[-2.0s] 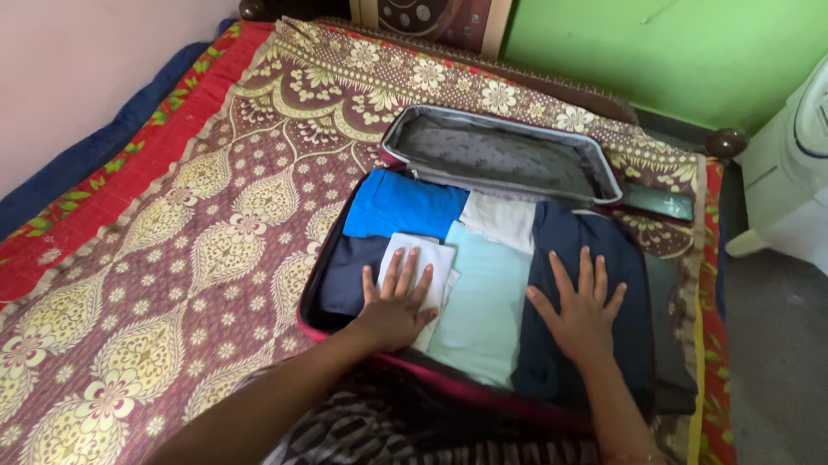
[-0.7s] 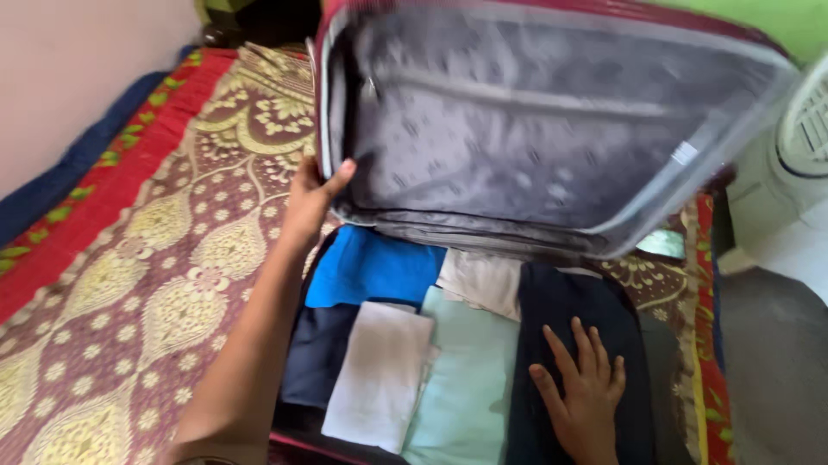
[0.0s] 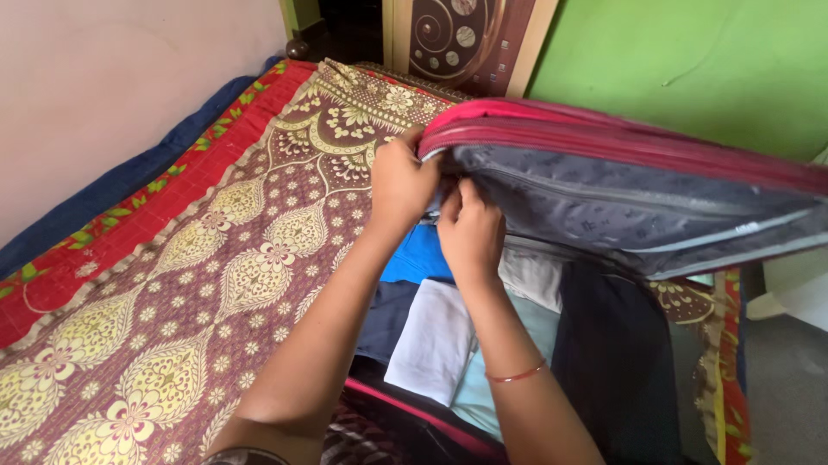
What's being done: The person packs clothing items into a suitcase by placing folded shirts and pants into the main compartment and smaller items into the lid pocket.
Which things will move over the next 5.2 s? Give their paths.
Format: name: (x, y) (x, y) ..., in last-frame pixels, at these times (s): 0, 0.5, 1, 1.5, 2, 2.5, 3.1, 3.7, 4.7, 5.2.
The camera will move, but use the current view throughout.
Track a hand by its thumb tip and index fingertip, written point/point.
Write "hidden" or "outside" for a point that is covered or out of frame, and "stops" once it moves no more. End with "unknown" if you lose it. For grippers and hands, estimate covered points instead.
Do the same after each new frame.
red suitcase lid with grey lining: (615, 194) (614, 201) (612, 210) (586, 232) (582, 222) (604, 222) (569, 210) (583, 227) (585, 219) (592, 207)
folded white cloth: (430, 341) (430, 341) (430, 341) (430, 341) (430, 341) (425, 348) (702, 300) hidden hidden hidden
small greyish-white garment: (532, 276) (532, 276) (532, 276) (532, 276) (532, 276) (532, 276) (532, 276) (532, 276) (532, 276) (509, 267)
left hand: (438, 151)/(433, 138) (418, 150)/(420, 133) (411, 129)/(401, 67) (529, 165)/(525, 151) (527, 175)/(533, 167) (532, 180)/(538, 168) (525, 170)/(532, 159) (524, 200)/(531, 190) (520, 207)/(532, 184) (522, 172)/(538, 155)
right hand: (454, 188)/(457, 192) (782, 253)/(778, 265) (549, 257)/(550, 242) (518, 324)/(515, 300) (472, 317)/(491, 333) (429, 318)/(437, 309) (632, 298)/(685, 304) (467, 202)/(470, 172) (636, 289)/(624, 267) (534, 280)/(535, 251)

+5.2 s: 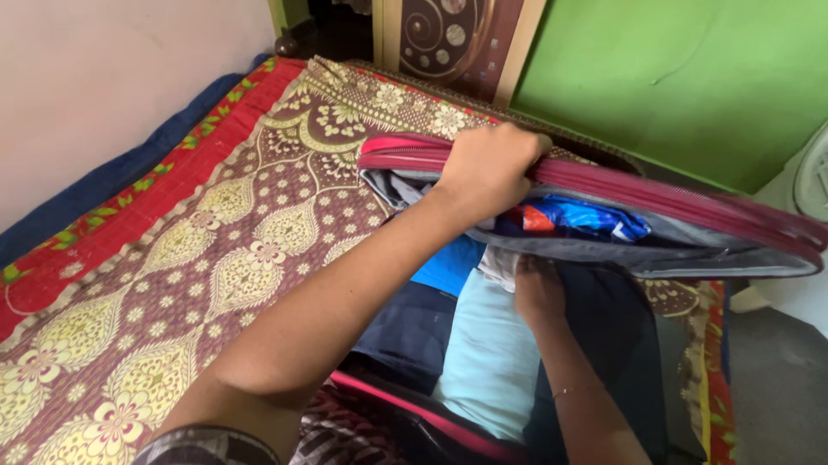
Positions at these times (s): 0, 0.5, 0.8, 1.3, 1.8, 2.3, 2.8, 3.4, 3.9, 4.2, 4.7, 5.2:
red suitcase lid with grey lining: (585, 209) (586, 202) (577, 197) (563, 177) (567, 191) (570, 179) (583, 239) (574, 213) (579, 186) (580, 180) (582, 203) (580, 203)
small greyish-white garment: (499, 267) (519, 290) (581, 250) (663, 202) (575, 223) (636, 222) hidden hidden hidden hidden hidden hidden
left hand: (515, 175)/(531, 158) (523, 171)/(536, 155) (521, 162)/(540, 141) (599, 268)/(590, 244) (599, 276)/(606, 262) (556, 256)/(547, 247) (591, 295)/(579, 286) (663, 232)/(667, 232) (513, 107)/(538, 147) (413, 83)/(441, 122) (565, 222)/(553, 219) (551, 220)/(539, 219)
right hand: (524, 280)/(525, 252) (523, 315)/(537, 281) (592, 261)/(598, 229) (728, 207)/(696, 158) (591, 215)/(576, 196) (660, 203)/(647, 186) (642, 226)/(650, 203) (700, 286)/(714, 287) (703, 230)/(692, 235) (632, 228)/(638, 237) (569, 216)/(571, 207) (642, 217)/(634, 161)

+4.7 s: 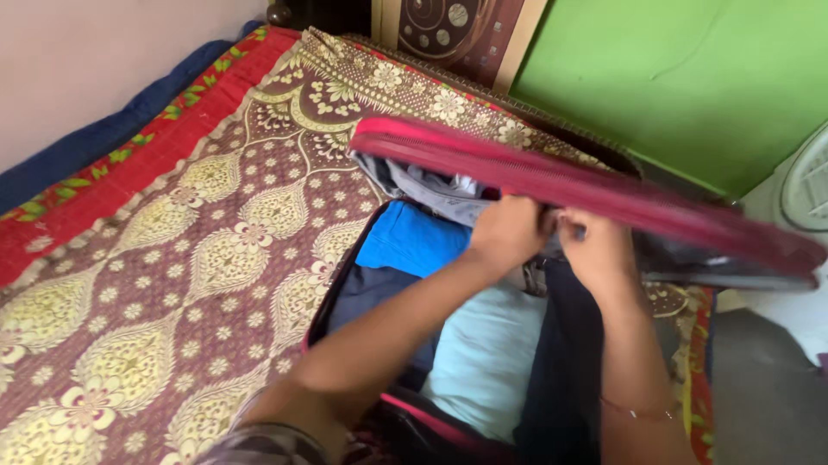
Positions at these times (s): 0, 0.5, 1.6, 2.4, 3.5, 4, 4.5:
red suitcase lid with grey lining: (576, 204) (568, 206) (570, 199) (575, 201) (573, 154) (514, 204) (514, 204)
left hand: (557, 223)/(544, 218) (543, 220)/(530, 217) (460, 200)/(448, 199) (415, 187)/(405, 188) (324, 266)/(318, 271) (314, 265)/(313, 266) (329, 285)/(320, 273)
right hand: (561, 217)/(563, 207) (637, 223)/(632, 165) (646, 200)/(646, 160) (649, 203)/(650, 165) (692, 176)/(723, 134) (443, 275)/(443, 265) (334, 304)/(337, 278)

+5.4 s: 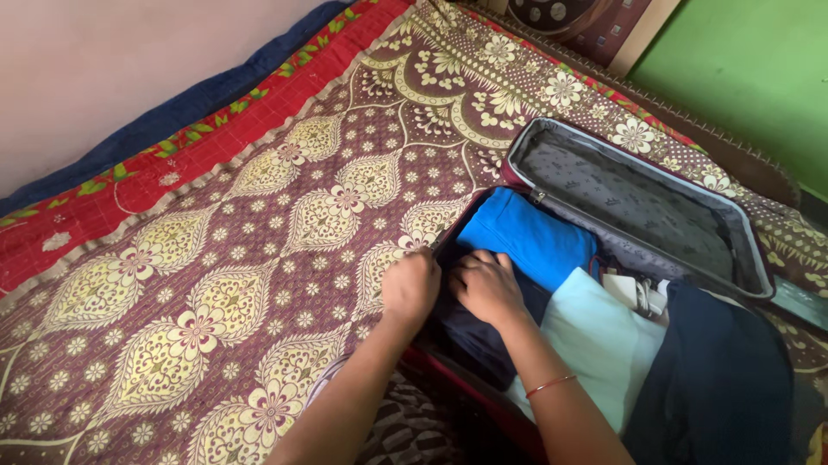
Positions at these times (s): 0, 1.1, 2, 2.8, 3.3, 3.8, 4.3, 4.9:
small folded navy garment: (479, 329) (479, 329) (479, 329) (479, 329) (479, 329) (488, 311) (489, 339) (493, 326)
left hand: (433, 265)/(424, 268) (474, 255)/(459, 253) (467, 242)/(450, 243) (457, 267)/(435, 269) (440, 278)/(424, 281) (436, 267)/(426, 280) (450, 287)/(442, 294) (487, 303)/(449, 297)
right hand: (453, 281)/(455, 280) (725, 417)/(768, 410) (708, 424)/(744, 407) (707, 426)/(745, 409) (709, 425)/(748, 408) (717, 428)/(759, 413) (469, 264)/(461, 260) (452, 277)/(455, 271)

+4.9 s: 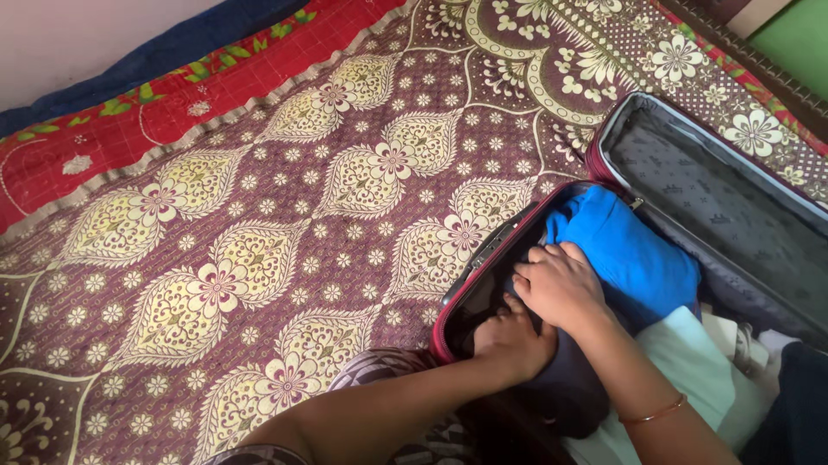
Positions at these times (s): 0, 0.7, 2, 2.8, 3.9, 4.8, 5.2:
grey luggage strap with buckle: hidden hidden (529, 300) (693, 301) (564, 252) (585, 246) (592, 244)
small folded navy garment: (563, 355) (575, 332) (573, 362) (558, 345) stops
left hand: (552, 317)/(504, 295) (556, 350)/(515, 317) (542, 415)/(510, 329) (587, 418)/(581, 326) (565, 216)/(582, 216) (561, 287)/(629, 250) (568, 302)/(625, 228)
right hand: (516, 278)/(519, 270) (497, 295)/(491, 289) (539, 325)/(532, 290) (791, 348)/(807, 347) (594, 238)/(597, 225) (594, 280)/(587, 276) (579, 278)/(631, 251)

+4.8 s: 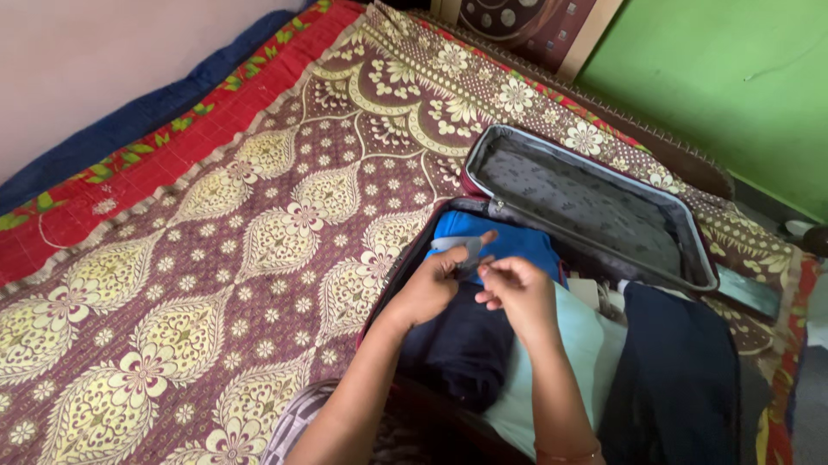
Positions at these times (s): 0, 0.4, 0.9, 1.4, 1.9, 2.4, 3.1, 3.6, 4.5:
grey luggage strap with buckle: (463, 254) (464, 251) (489, 260) (507, 276) (474, 276) (540, 321) (521, 298) hidden hidden
long folded dark navy pants: (673, 377) (673, 377) (673, 377) (673, 377) (673, 377) (671, 412) (668, 395) (659, 393) (663, 409)
left hand: (454, 293)/(491, 248) (460, 303)/(485, 232) (475, 271)/(478, 277) (497, 259)/(492, 247) (541, 307)/(534, 311) (644, 366)/(642, 360) (610, 341)/(605, 341) (492, 287)/(499, 261) (703, 432)/(691, 423)
right hand: (479, 280)/(475, 279) (462, 280)/(492, 248) (513, 256)/(514, 253) (551, 287)/(539, 276) (700, 381)/(700, 360) (635, 385)/(687, 365) (723, 408)/(720, 406) (690, 396)/(716, 420) (677, 435)/(685, 417)

